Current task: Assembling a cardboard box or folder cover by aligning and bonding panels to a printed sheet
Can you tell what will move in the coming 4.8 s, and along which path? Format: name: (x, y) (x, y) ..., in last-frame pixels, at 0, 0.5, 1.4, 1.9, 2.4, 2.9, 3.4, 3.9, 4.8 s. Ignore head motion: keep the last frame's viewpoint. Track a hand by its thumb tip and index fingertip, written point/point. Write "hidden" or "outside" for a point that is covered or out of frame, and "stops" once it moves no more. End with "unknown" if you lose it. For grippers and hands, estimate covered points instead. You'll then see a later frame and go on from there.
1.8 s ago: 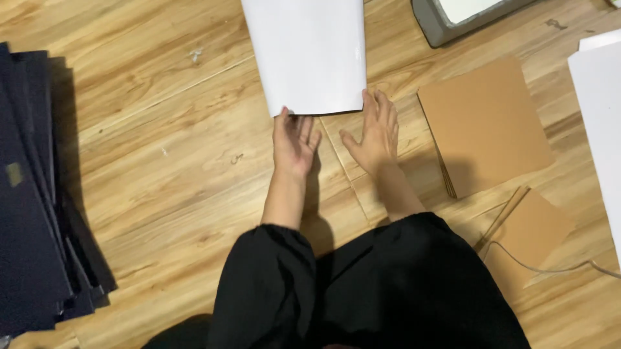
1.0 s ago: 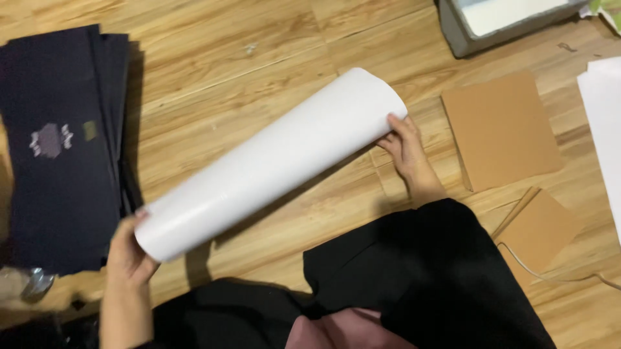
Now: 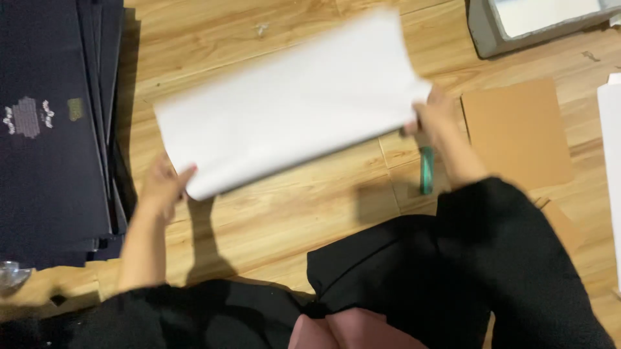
white glossy cover sheet: (294, 109) (300, 160) (308, 161) stops
large square cardboard panel: (517, 136) (517, 136) (517, 136) (517, 136) (525, 133) (371, 126) (293, 146) (301, 155) (301, 159)
left hand: (193, 166)/(175, 147) (217, 229)/(186, 203) (227, 192)/(214, 163) (238, 185)/(223, 164) (224, 226)/(209, 206) (204, 158)/(267, 156) (250, 183)/(242, 169) (258, 187)/(249, 174) (259, 193)/(252, 180)
right hand: (411, 105)/(417, 89) (415, 169)/(429, 144) (477, 152)/(530, 147) (485, 173)/(511, 157) (537, 160)/(609, 157) (459, 175)/(459, 181) (361, 162)/(363, 151) (363, 168)/(366, 164) (363, 174)/(365, 170)

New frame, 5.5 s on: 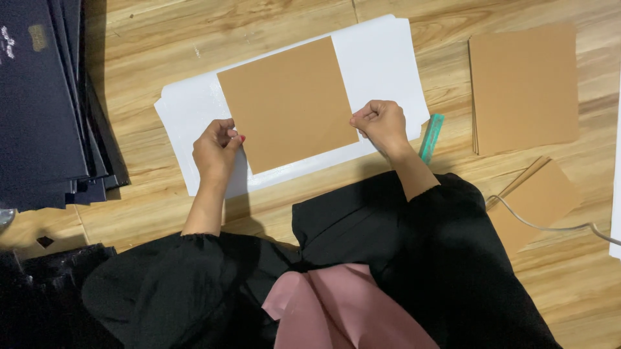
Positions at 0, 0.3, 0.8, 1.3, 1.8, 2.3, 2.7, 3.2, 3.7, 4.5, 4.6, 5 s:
large square cardboard panel: (288, 105) (290, 104) (292, 106) (291, 106) (291, 106) (292, 107) (292, 108) (292, 109) (294, 111) (271, 118) stops
narrow cardboard panel: (533, 202) (533, 202) (533, 202) (533, 202) (533, 202) (533, 202) (533, 202) (533, 202) (533, 202) (556, 218) (560, 215) (549, 209)
left hand: (240, 140)/(233, 126) (242, 140)/(234, 125) (245, 142)/(237, 127) (245, 142)/(237, 127) (245, 143)/(237, 127) (245, 143)/(237, 128) (245, 143)/(236, 129) (240, 140)/(237, 100) (244, 140)/(251, 110) (300, 155)/(286, 120) (291, 158)/(277, 124) (288, 162)/(273, 127)
right hand: (354, 123)/(355, 119) (355, 122)/(355, 118) (357, 124)/(357, 120) (356, 125)/(357, 120) (357, 125)/(357, 121) (356, 125)/(357, 121) (356, 127)/(357, 121) (358, 126)/(353, 100) (359, 123)/(354, 101) (504, 196)/(541, 206) (510, 196)/(541, 198) (518, 198)/(548, 196)

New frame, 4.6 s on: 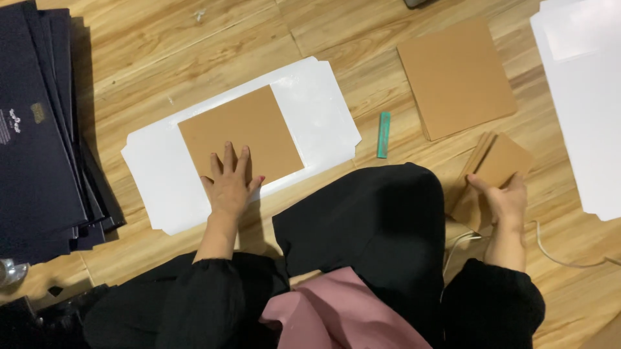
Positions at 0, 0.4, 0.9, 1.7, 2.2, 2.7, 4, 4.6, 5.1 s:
narrow cardboard panel: (495, 176) (492, 176) (398, 54) (304, 105) (305, 107) (306, 109) (317, 95) (306, 108) (305, 109)
left hand: (262, 175)/(246, 148) (263, 180)/(244, 152) (286, 141)/(276, 110) (302, 143)/(283, 108) (302, 144)/(283, 107) (301, 145)/(283, 108) (285, 126)/(266, 99) (300, 148)/(280, 110) (299, 150)/(281, 110)
right hand: (469, 174)/(498, 171) (479, 175)/(505, 168) (422, 71)/(427, 57) (322, 124)/(332, 94) (322, 124)/(332, 97) (323, 126)/(332, 100) (340, 103)/(345, 100) (329, 113)/(335, 101) (328, 114)/(334, 101)

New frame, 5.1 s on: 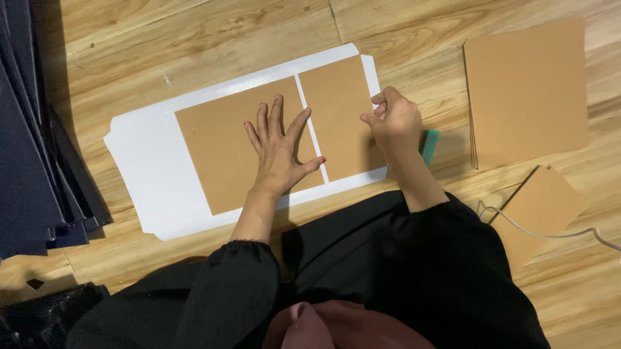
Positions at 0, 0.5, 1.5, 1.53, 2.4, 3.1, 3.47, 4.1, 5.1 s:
white glossy cover sheet: (248, 143) (248, 143) (248, 143) (248, 143) (248, 143) (248, 143) (270, 135) (307, 119) (305, 120)
large square cardboard panel: (249, 145) (249, 145) (249, 145) (249, 145) (249, 145) (249, 145) (269, 135) (305, 120) (306, 120)
narrow cardboard panel: (343, 118) (343, 119) (343, 118) (343, 118) (343, 119) (345, 125) (361, 112) (401, 98) (393, 95)
narrow cardboard panel: (539, 212) (539, 212) (539, 212) (539, 212) (539, 212) (539, 212) (532, 219) (545, 136) (224, 145)
left hand: (325, 161)/(309, 111) (325, 161)/(310, 111) (323, 162)/(309, 111) (323, 162)/(309, 111) (324, 164)/(309, 113) (299, 172)/(269, 121) (265, 191)/(241, 149) (236, 169)/(216, 142) (195, 167)/(191, 156)
right hand: (364, 118)/(374, 104) (364, 121)/(373, 106) (363, 119)/(372, 106) (363, 119)/(372, 106) (363, 120)/(371, 106) (413, 99)/(412, 91) (510, 197)/(570, 212) (558, 170)/(557, 165) (252, 136)/(252, 126)

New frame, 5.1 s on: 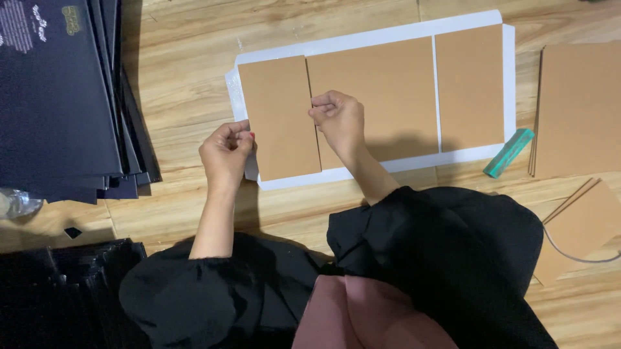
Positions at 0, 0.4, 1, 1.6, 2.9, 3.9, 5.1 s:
left hand: (250, 136)/(247, 125) (245, 138)/(244, 126) (246, 137)/(246, 126) (248, 138)/(245, 126) (254, 151)/(242, 111) stops

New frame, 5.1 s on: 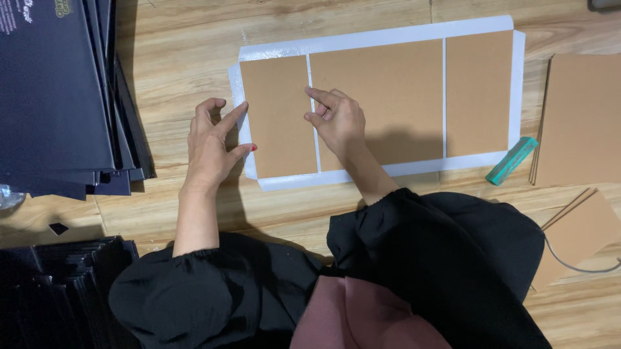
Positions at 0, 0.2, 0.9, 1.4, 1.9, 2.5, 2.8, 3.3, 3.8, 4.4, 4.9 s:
white glossy cover sheet: (378, 105) (378, 105) (378, 105) (328, 63) (317, 50) (315, 76) (306, 83) (305, 78) (302, 78) stops
large square cardboard panel: (378, 105) (378, 105) (378, 105) (328, 63) (317, 50) (313, 77) (307, 85) (307, 82) (304, 83) (299, 84) (299, 84)
narrow cardboard panel: (478, 94) (478, 94) (485, 94) (417, 123) (396, 122) (373, 166) (356, 173) (358, 169) (355, 170) (358, 174) (358, 174)
narrow cardboard panel: (278, 116) (279, 116) (280, 119) (246, 10) outside outside outside outside outside outside outside
green plastic creasing tool: (511, 161) (511, 161) (511, 161) (511, 161) (391, 184) (524, 161) (524, 161) (524, 161) (524, 161) (476, 130) (425, 98)
left hand: (254, 148)/(244, 108) (254, 149)/(245, 107) (369, 173)/(359, 137) (340, 93)/(318, 58) (353, 113)/(352, 64) (334, 166)/(344, 139) (316, 124)/(345, 106) (328, 69)/(372, 33) (319, 77)/(344, 21) (358, 160)/(368, 84) (358, 160)/(363, 85)
right hand: (311, 116)/(308, 94) (311, 116)/(309, 94) (422, 124)/(425, 96) (358, 125)/(368, 98) (363, 199)/(365, 189) (427, 142)/(453, 129) (383, 157)/(416, 135) (385, 155)/(412, 124) (399, 154)/(383, 107) (490, 142)/(527, 129) (413, 109)/(418, 88)

